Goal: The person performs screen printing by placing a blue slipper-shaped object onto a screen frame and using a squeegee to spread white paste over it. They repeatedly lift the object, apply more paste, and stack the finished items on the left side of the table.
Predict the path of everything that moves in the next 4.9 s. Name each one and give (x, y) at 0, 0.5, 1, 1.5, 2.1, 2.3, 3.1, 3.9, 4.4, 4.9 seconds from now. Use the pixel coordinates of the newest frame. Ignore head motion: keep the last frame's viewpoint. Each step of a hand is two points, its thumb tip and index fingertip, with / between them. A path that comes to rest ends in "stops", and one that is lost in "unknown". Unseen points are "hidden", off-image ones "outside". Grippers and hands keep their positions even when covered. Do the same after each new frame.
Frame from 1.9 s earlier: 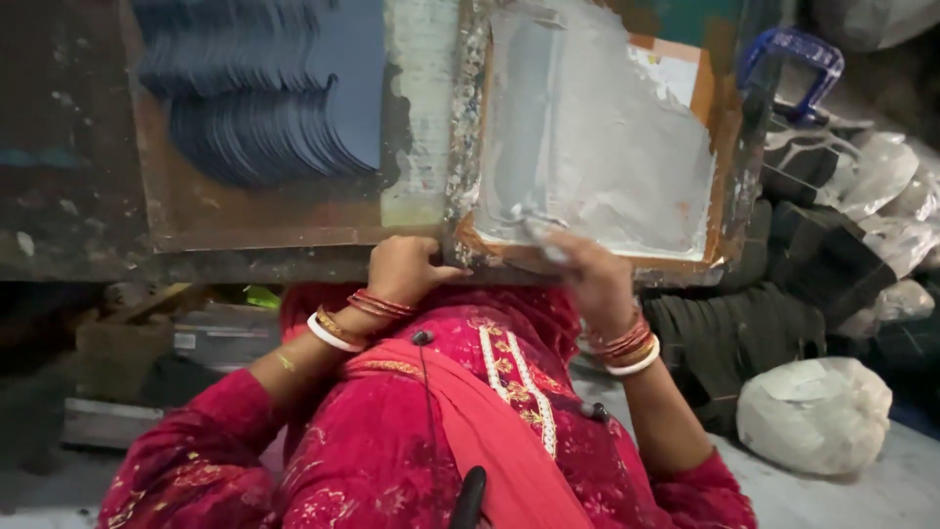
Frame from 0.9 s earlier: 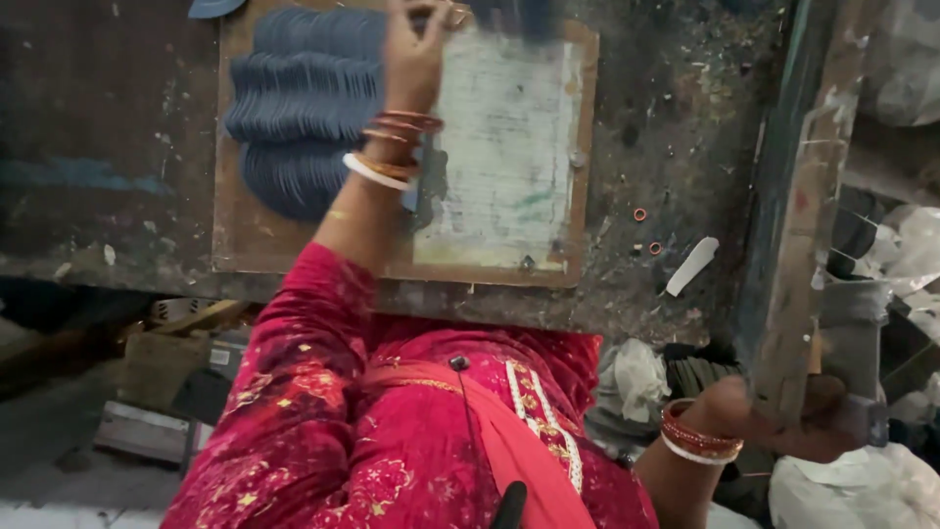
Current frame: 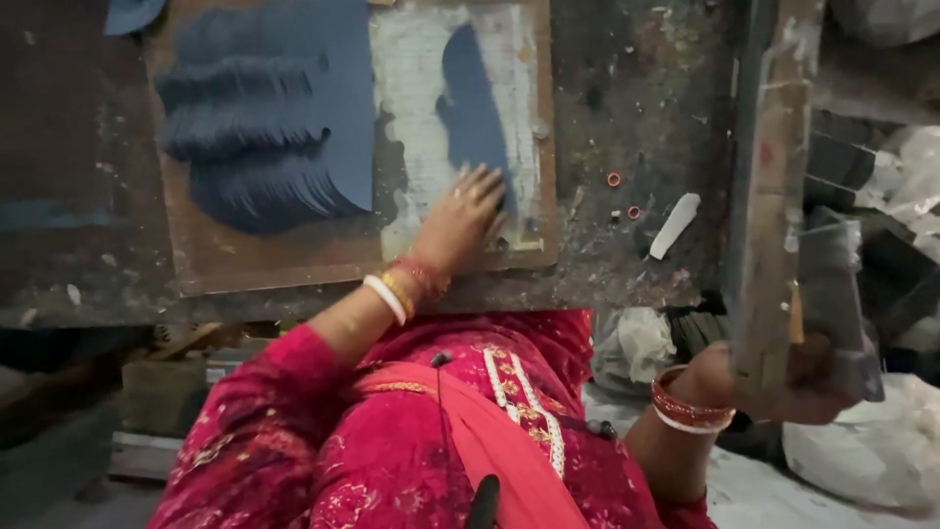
wooden screen printing frame: (773, 184) (774, 196) (637, 164) (603, 169) (598, 160) (597, 160) (650, 171) (728, 138) (737, 163) (763, 185)
flat gray squeegee: (834, 294) (836, 298) (572, 260) (704, 245) (528, 131) (517, 68) (664, 306) (782, 281) (793, 293) (830, 301)
blue slipper-shaped piece: (473, 110) (513, 138) hidden hidden hidden hidden (509, 150) hidden hidden hidden
left hand: (490, 202)/(494, 172) (500, 243)/(523, 223) (499, 301)/(509, 285) (474, 303)/(444, 292) (471, 296)/(435, 289) (469, 299)/(433, 292) (513, 306)/(522, 274) (367, 17)/outside (448, 224)/(454, 194) (376, 238)/(381, 200)
right hand: (807, 343)/(842, 359) (807, 345)/(846, 363) (628, 279)/(636, 256) (698, 243)/(712, 237) (523, 132)/(540, 130) (519, 86)/(508, 65) (630, 290)/(638, 273) (776, 321)/(791, 312) (781, 343)/(809, 347) (790, 355)/(836, 374)

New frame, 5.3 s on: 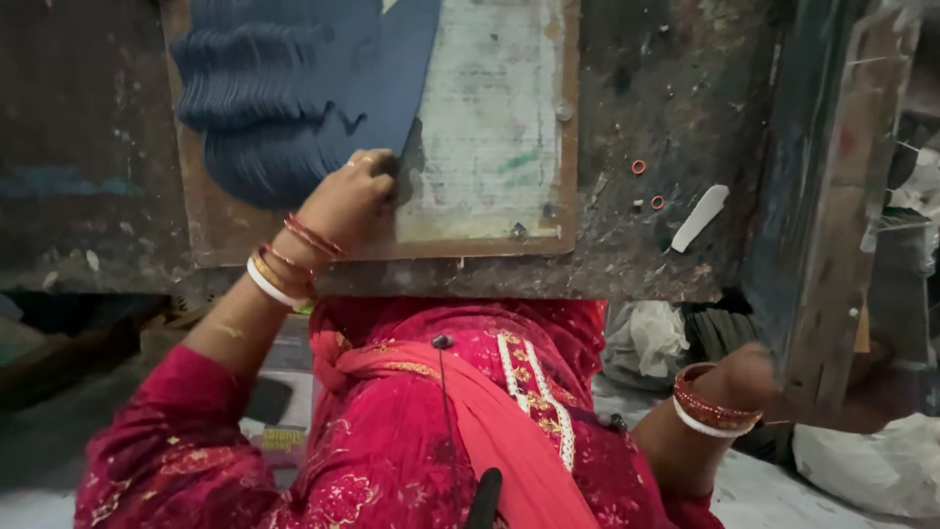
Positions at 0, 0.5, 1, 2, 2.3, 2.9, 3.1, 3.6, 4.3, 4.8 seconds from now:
wooden screen printing frame: (825, 198) (824, 192) (836, 201) (617, 128) (616, 134) (622, 138) (695, 164) (816, 178) (825, 193) (821, 191)
flat gray squeegee: (903, 294) (894, 291) (906, 300) (538, 221) (540, 54) (583, 252) (706, 306) (871, 320) (891, 315) (888, 304)
blue slipper-shaped piece: (399, 76) (464, 104) (533, 86) hidden hidden hidden (538, 133) (530, 130) hidden hidden
blue slipper-shaped piece: hidden hidden hidden hidden hidden hidden hidden hidden (503, 114) (434, 73)
left hand: (383, 204)/(390, 189) (488, 218)/(488, 208) (516, 198)/(538, 191) (479, 275)/(441, 264) (479, 281)/(444, 269) (477, 287)/(448, 274) (532, 347)/(560, 305) (507, 88)/(506, 75) (498, 233)/(519, 205) (456, 173)/(450, 151)
right hand: (839, 350)/(905, 375) (848, 346)/(903, 378) (838, 342)/(910, 382) (557, 209)/(554, 190) (540, 70)/(535, 52) (573, 267)/(565, 243) (677, 301)/(697, 287) (853, 354)/(872, 341) (824, 335)/(882, 380) (849, 340)/(893, 355)

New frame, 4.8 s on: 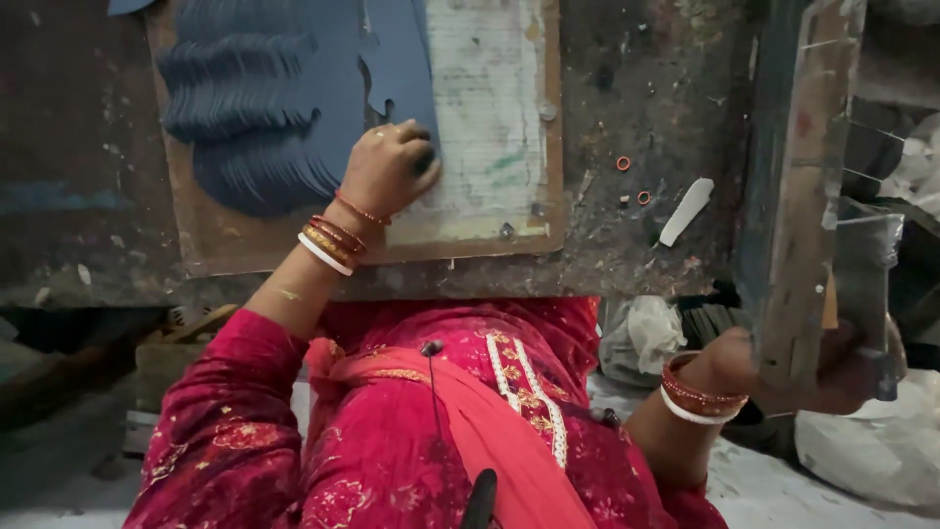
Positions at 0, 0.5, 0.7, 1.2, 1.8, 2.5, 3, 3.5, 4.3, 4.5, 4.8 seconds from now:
wooden screen printing frame: (796, 176) (793, 176) (807, 178) (751, 166) (603, 117) (607, 121) (670, 144) (770, 150) (795, 177) (798, 181) (777, 157)
flat gray squeegee: (867, 289) (855, 292) (878, 288) (804, 253) (524, 224) (506, 197) (681, 290) (837, 275) (858, 287) (858, 281) (832, 243)
blue slipper-shaped piece: (401, 71) (487, 35) (519, 52) (516, 119) (516, 119) (516, 119) (516, 119) (482, 28) hidden hidden hidden
blue slipper-shaped piece: hidden (405, 78) (405, 78) (405, 78) (405, 78) (405, 78) (405, 78) (405, 78) (519, 65) (521, 98) (519, 84)
left hand: (434, 171)/(427, 149) (512, 147)/(521, 125) (518, 169)/(530, 154) (520, 247)/(528, 235) (467, 273)/(434, 260) (463, 281)/(434, 268) (528, 320)/(536, 272) (452, 54)/(453, 44) (522, 176)/(537, 157) (511, 217)/(531, 195) (510, 200)/(530, 180)
right hand: (828, 327)/(871, 342) (819, 333)/(862, 337) (818, 315)/(884, 356) (779, 292)/(837, 307) (546, 223)/(541, 200) (530, 208)/(503, 186) (655, 289)/(664, 269) (805, 311)/(837, 293) (855, 329)/(876, 307) (844, 326)/(879, 315) (826, 288)/(848, 273)

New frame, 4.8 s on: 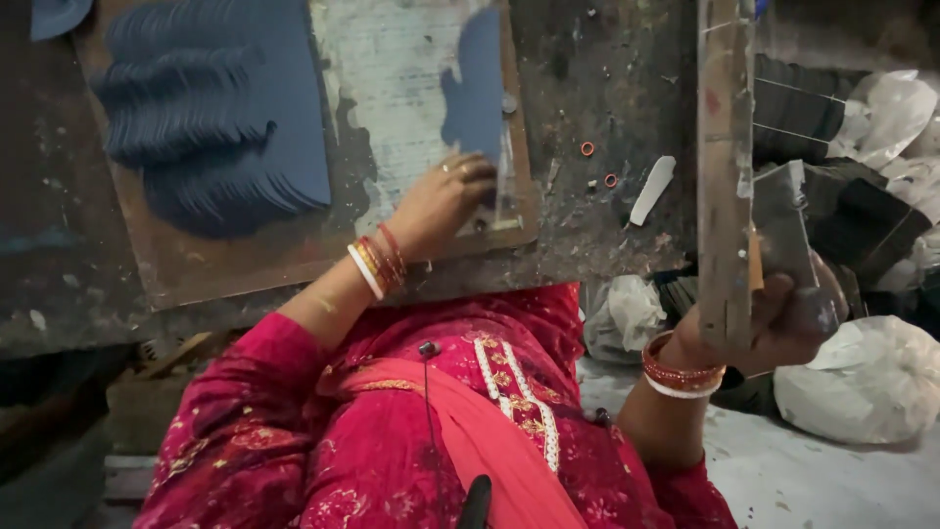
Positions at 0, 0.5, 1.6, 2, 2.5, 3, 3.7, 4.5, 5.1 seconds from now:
wooden screen printing frame: (727, 154) (747, 162) (571, 123) (576, 123) (685, 123) (705, 130) (745, 146) (737, 166) (667, 153)
flat gray squeegee: (786, 235) (815, 241) (473, 134) (518, 259) (737, 255) (759, 262) (816, 266) (797, 262) (706, 256)
blue slipper-shaped piece: (476, 96) (483, 115) hidden hidden (480, 138) hidden hidden hidden hidden
blue slipper-shaped piece: hidden hidden hidden hidden hidden hidden (300, 107) (475, 57) (486, 127)
left hand: (479, 210)/(497, 188) (487, 236)/(504, 202) (447, 291)/(413, 284) (461, 303)/(429, 291) (453, 121)/(445, 92) unknown
right hand: (784, 281)/(804, 264) (814, 282)/(827, 261) (486, 151)/(466, 132) (524, 281)/(510, 262) (738, 296)/(765, 281) (767, 299)/(787, 284) (791, 306)/(828, 300) (775, 311)/(812, 314) (709, 281)/(734, 271)

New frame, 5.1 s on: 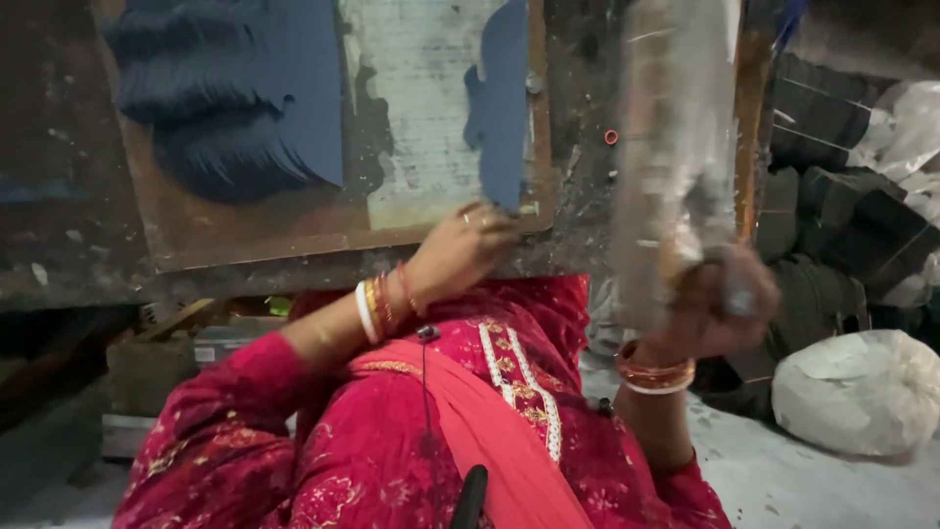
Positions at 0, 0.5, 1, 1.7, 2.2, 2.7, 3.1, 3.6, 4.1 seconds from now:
wooden screen printing frame: (690, 140) (585, 102) (587, 104) (591, 105) (783, 93) (780, 104) (802, 115) (812, 141) (718, 131)
flat gray squeegee: (723, 250) (513, 215) (504, 1) (599, 259) (846, 253) (848, 261) (871, 265) (899, 269) (775, 214)
blue slipper-shaped piece: hidden hidden hidden hidden hidden hidden (385, 108) (491, 45) (481, 86)
left hand: (503, 247)/(513, 231) (453, 261)/(419, 253) (450, 269)/(416, 262) (475, 285)/(454, 267) (466, 89)/(463, 51) outside (394, 216)/(406, 174) (496, 167)/(506, 134) (481, 230)/(501, 204)
right hand: (724, 276)/(751, 267) (545, 205)/(534, 189) (500, 18)/outside (576, 243)/(575, 225) (803, 299)/(839, 286) (820, 320)/(850, 305) (804, 364)/(889, 348) (846, 329)/(914, 344) (772, 269)/(789, 265)

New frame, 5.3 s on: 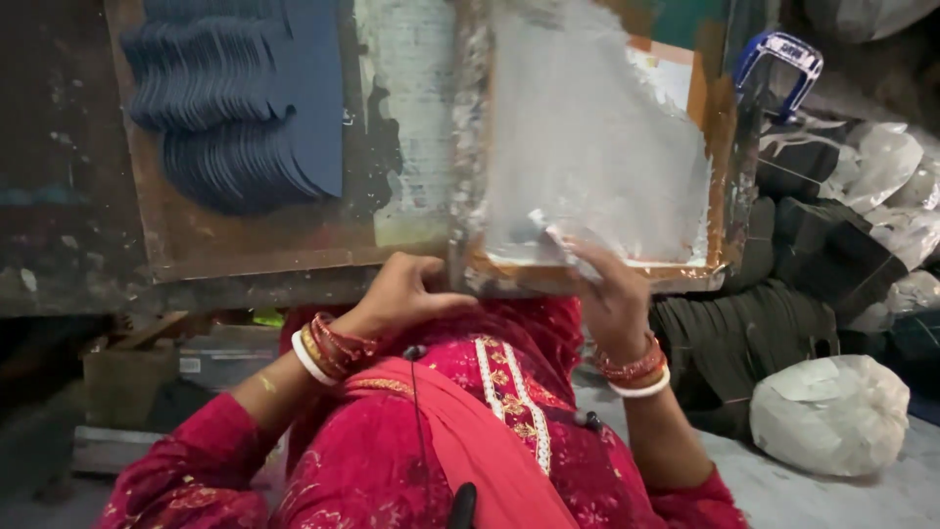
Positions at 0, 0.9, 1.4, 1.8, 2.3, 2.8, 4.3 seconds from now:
wooden screen printing frame: (602, 132) (805, 160) (801, 165) (824, 182) (805, 185) (773, 175) (705, 148)
flat gray squeegee: (573, 256) hidden hidden hidden (896, 302) (828, 263) (747, 275)
blue slipper-shaped piece: hidden hidden hidden (322, 71) (497, 51) (501, 120) (512, 132)
left hand: (474, 302)/(445, 288) (292, 31)/(270, 2) (410, 219)/(415, 174) (360, 194)/(363, 174) (496, 164)/(516, 142) (489, 248)/(516, 227) (524, 268)/(531, 235)
right hand: (563, 274)/(552, 251) (831, 341)/(866, 318) (846, 347)/(889, 351) (822, 353)/(885, 369) (822, 320)/(888, 361) (803, 312)/(826, 313) (697, 294)/(730, 286)

